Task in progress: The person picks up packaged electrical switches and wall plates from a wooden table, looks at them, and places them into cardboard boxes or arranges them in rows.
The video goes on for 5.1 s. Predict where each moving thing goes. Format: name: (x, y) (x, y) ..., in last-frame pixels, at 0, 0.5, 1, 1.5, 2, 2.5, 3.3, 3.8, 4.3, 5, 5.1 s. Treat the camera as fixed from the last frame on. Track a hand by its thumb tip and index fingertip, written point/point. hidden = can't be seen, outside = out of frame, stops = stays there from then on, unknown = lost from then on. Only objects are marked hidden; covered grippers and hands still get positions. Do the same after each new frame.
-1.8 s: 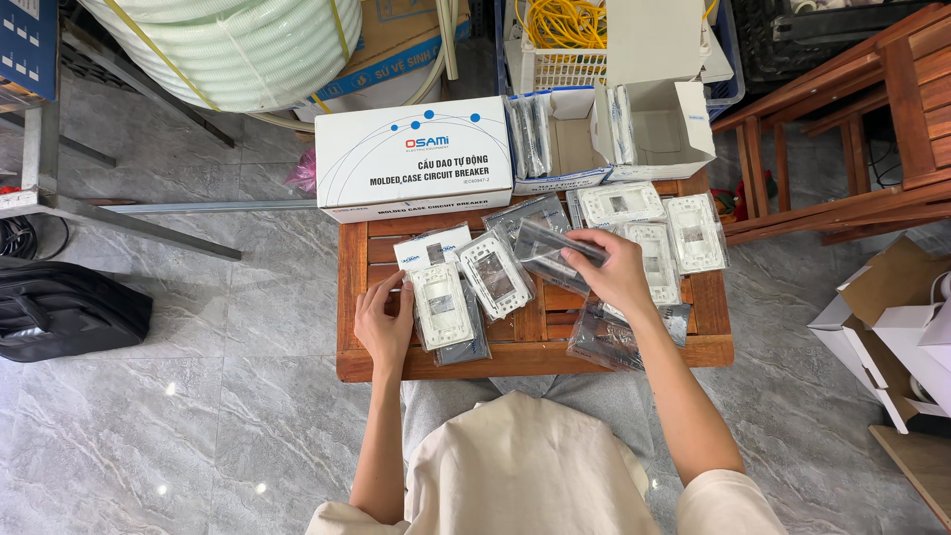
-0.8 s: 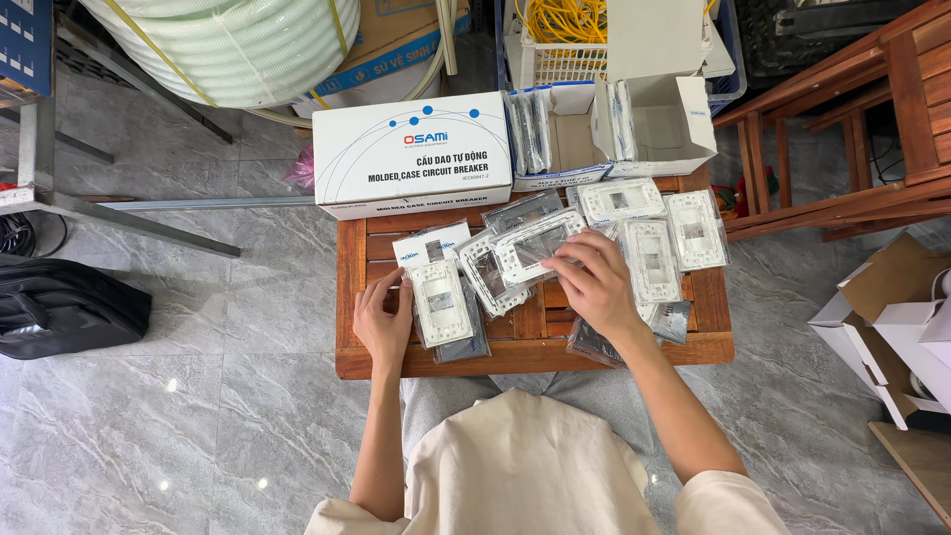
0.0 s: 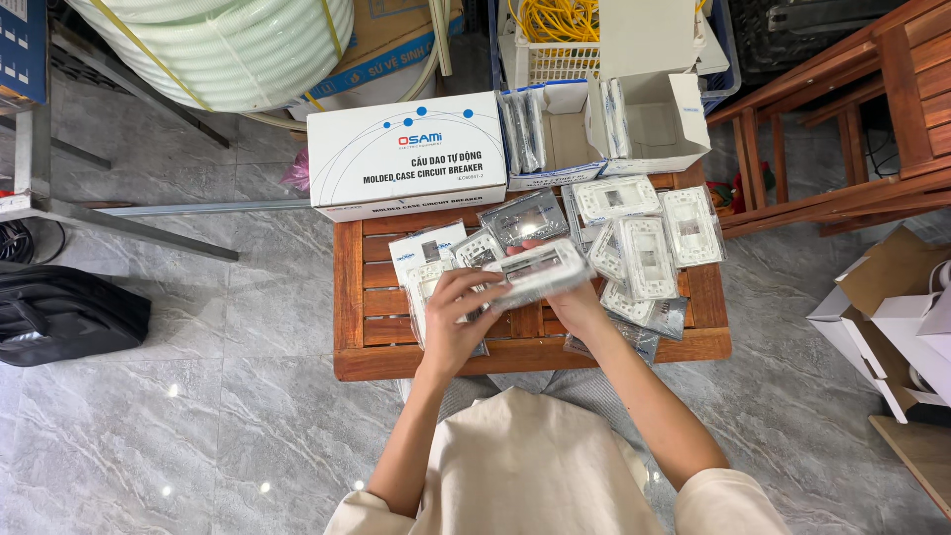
dark grey wall plate with white back in plastic wrap: (536, 273) (529, 249) (574, 116) (552, 115) (545, 129) stops
white wall plate in plastic wrap: (615, 198) (615, 198) (615, 198) (615, 198) (615, 198) (609, 195) (558, 204) (534, 208) (535, 213) (522, 225) (518, 228)
left hand: (504, 301)/(509, 289) (467, 283)/(455, 255) (432, 289)/(408, 270) (403, 282)/(407, 263) stops
right hand: (524, 270)/(523, 246) (537, 257)/(542, 243) (576, 122)/(598, 103) (545, 128)/(554, 108) (555, 141)/(555, 135) (578, 234)/(602, 202) (591, 206)/(585, 204) (567, 227)/(567, 229) (560, 234)/(556, 229) (535, 263)/(533, 248) (527, 257)/(533, 224)

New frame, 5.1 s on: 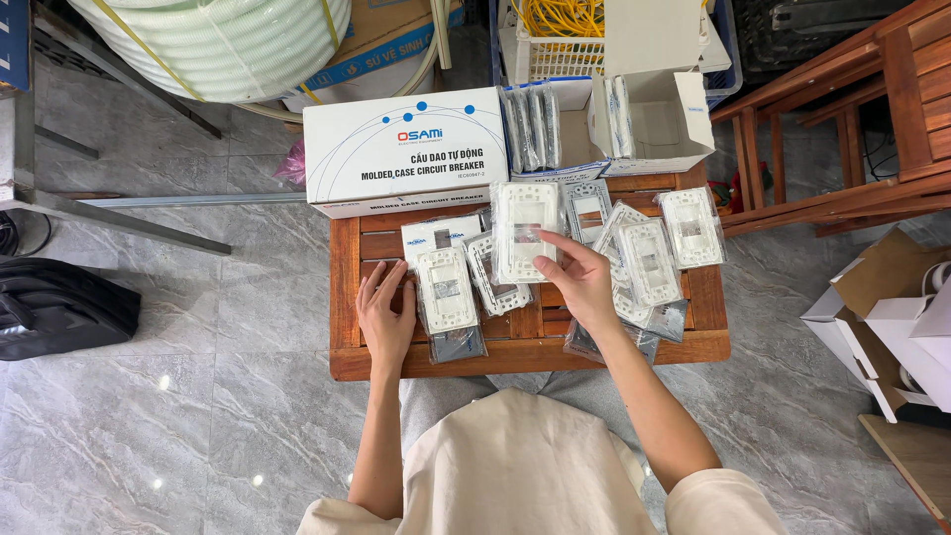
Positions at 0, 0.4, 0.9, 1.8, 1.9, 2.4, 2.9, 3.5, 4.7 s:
white wall plate in plastic wrap: (526, 233) (526, 237) (568, 216) (648, 130) (675, 102) (656, 91) (631, 113) (634, 109) (649, 133)
right hand: (530, 258)/(536, 225) (535, 265)/(546, 229) (635, 264)/(565, 228) (632, 142)/(656, 136) (667, 117)/(696, 95) (645, 105)/(662, 88) (628, 121)/(628, 124) (585, 122)/(650, 102) (647, 145)/(663, 127)

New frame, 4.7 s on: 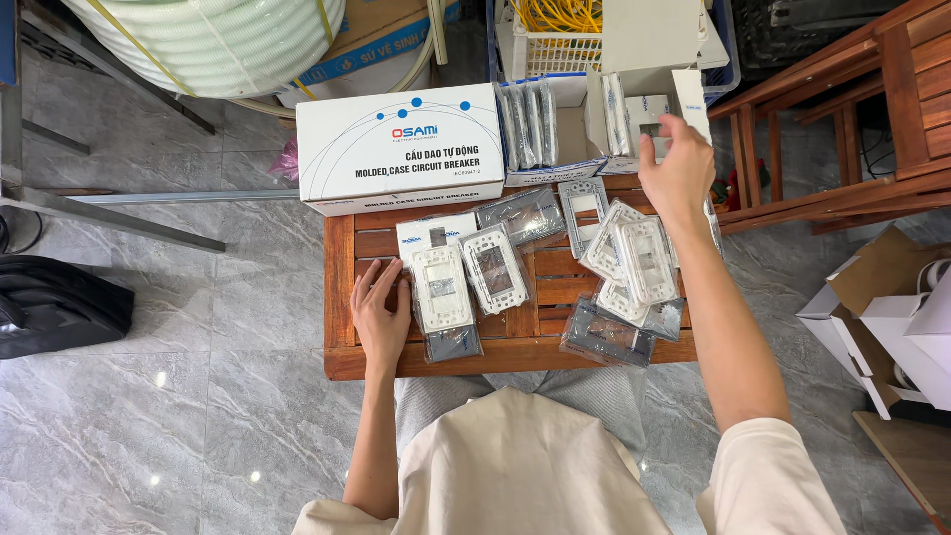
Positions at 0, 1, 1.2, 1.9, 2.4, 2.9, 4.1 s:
white wall plate in plastic wrap: (646, 126) (636, 109) (636, 109) (635, 105) (632, 104) (630, 113) (630, 113)
white wall plate in plastic wrap: (646, 260) (646, 260) (646, 260) (646, 260) (646, 260) (646, 260) (560, 247)
right hand: (644, 138)/(661, 120) (637, 136)/(651, 108) (645, 131)/(651, 121) (630, 104)/(632, 80) (623, 100)/(640, 85) (628, 160)/(642, 145) (591, 237)/(572, 235)

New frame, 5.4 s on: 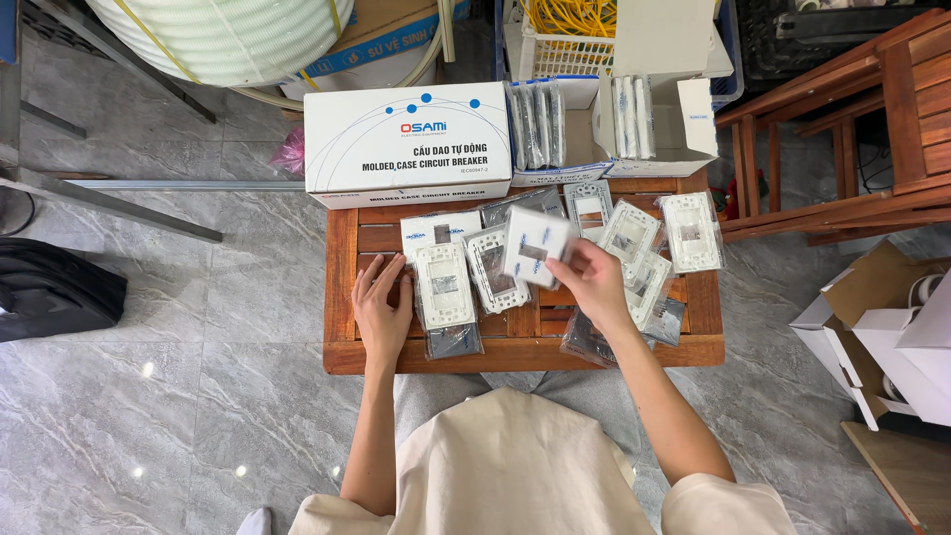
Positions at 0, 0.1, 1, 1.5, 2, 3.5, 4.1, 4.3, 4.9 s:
white wall plate in plastic wrap: (535, 247) (538, 249) (525, 251) (511, 270) (519, 281) (678, 116) (672, 104) (667, 107) (659, 108)
left hand: (405, 278)/(404, 258) (405, 278)/(404, 258) (404, 274)/(404, 258) (479, 299)/(471, 277) (479, 305)/(491, 305) (392, 280)/(375, 262) stops
right hand: (546, 265)/(552, 251) (549, 267)/(552, 252) (535, 266)/(539, 248) (518, 284)/(517, 257) (570, 283)/(528, 239) (677, 143)/(726, 105) (681, 111)/(686, 87) (674, 114)/(681, 93) (651, 111)/(666, 102)

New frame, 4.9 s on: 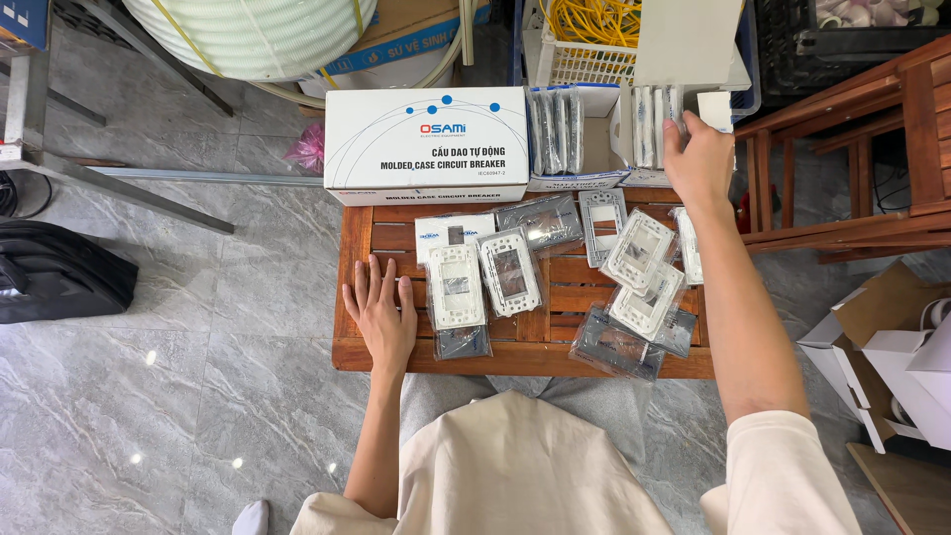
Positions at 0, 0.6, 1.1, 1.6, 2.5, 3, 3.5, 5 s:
dark grey wall plate with white back in plastic wrap: (510, 273) (510, 273) (497, 277) (516, 265) (520, 256) (519, 258) (531, 261) (590, 117)
right hand: (669, 122)/(683, 113) (520, 257)/(530, 233) (492, 307)/(507, 254) (554, 267)/(528, 250) (554, 277)/(534, 244) (530, 280)/(528, 253) (531, 295)/(506, 266) (585, 145)/(601, 119)

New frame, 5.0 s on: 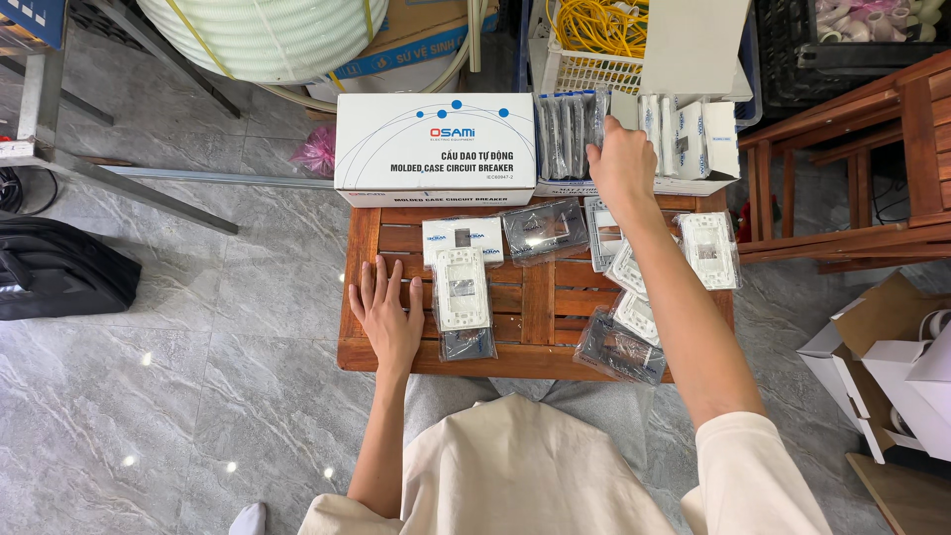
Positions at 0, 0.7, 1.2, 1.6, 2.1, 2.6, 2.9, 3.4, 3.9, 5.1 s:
dark grey wall plate with white back in plastic wrap: (599, 122) (591, 122) (591, 142) stops
dark grey wall plate with white back in plastic wrap: (545, 230) (545, 230) (545, 230) (537, 238) (537, 247) (524, 267) (538, 262) (518, 256) (506, 256) (516, 290)
left hand: (417, 279)/(399, 262) (417, 278)/(398, 262) (413, 282)/(397, 264) (414, 282)/(397, 264) (413, 281)/(398, 264) (408, 281)/(396, 264) (406, 282)/(397, 265) (407, 280)/(396, 263) (409, 281)/(398, 263) (485, 300)/(488, 287)
right hand: (593, 151)/(609, 125) (594, 171)/(596, 135) (516, 254)/(510, 234) (531, 265)/(521, 221) (535, 280)/(531, 219) (518, 268)/(513, 242) (551, 235)/(515, 244) (539, 254)/(542, 235) (524, 270)/(521, 265) (515, 299)/(517, 279)

